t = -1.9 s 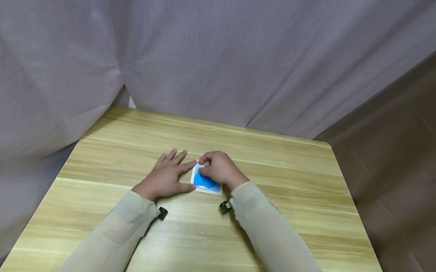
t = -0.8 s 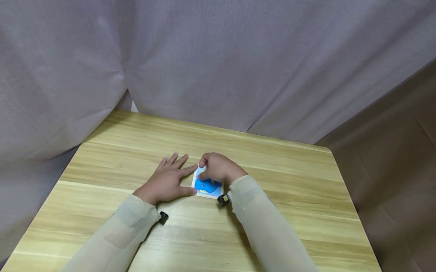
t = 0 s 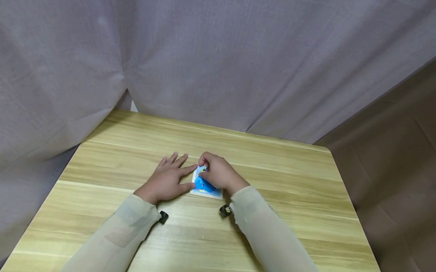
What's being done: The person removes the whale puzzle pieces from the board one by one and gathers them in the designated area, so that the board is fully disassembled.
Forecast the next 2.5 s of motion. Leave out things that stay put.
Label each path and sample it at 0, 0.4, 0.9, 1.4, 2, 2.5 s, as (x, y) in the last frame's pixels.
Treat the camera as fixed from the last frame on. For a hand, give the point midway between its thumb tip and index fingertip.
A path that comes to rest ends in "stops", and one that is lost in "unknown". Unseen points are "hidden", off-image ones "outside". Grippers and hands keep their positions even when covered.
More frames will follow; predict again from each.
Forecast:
light blue corner puzzle piece with whale head edge: (202, 170) (202, 171) (203, 171) (202, 175) (215, 162) hidden
right hand: (207, 170) (208, 170) (209, 170) (209, 176) (218, 160) unknown

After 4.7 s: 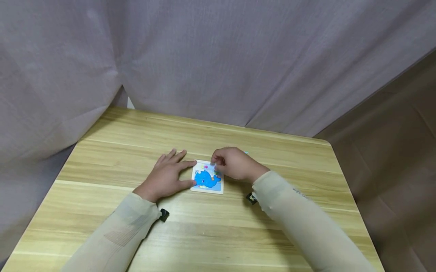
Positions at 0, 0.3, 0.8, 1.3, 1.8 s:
right hand: (222, 165) (213, 168) stops

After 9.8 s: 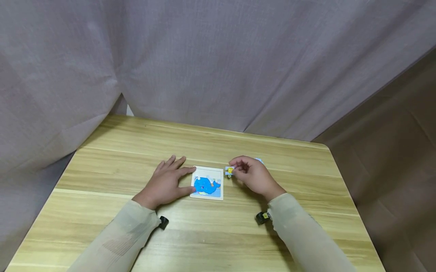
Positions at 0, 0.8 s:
corner puzzle piece with yellow sun: (230, 172) (265, 158)
right hand: (238, 168) (273, 156)

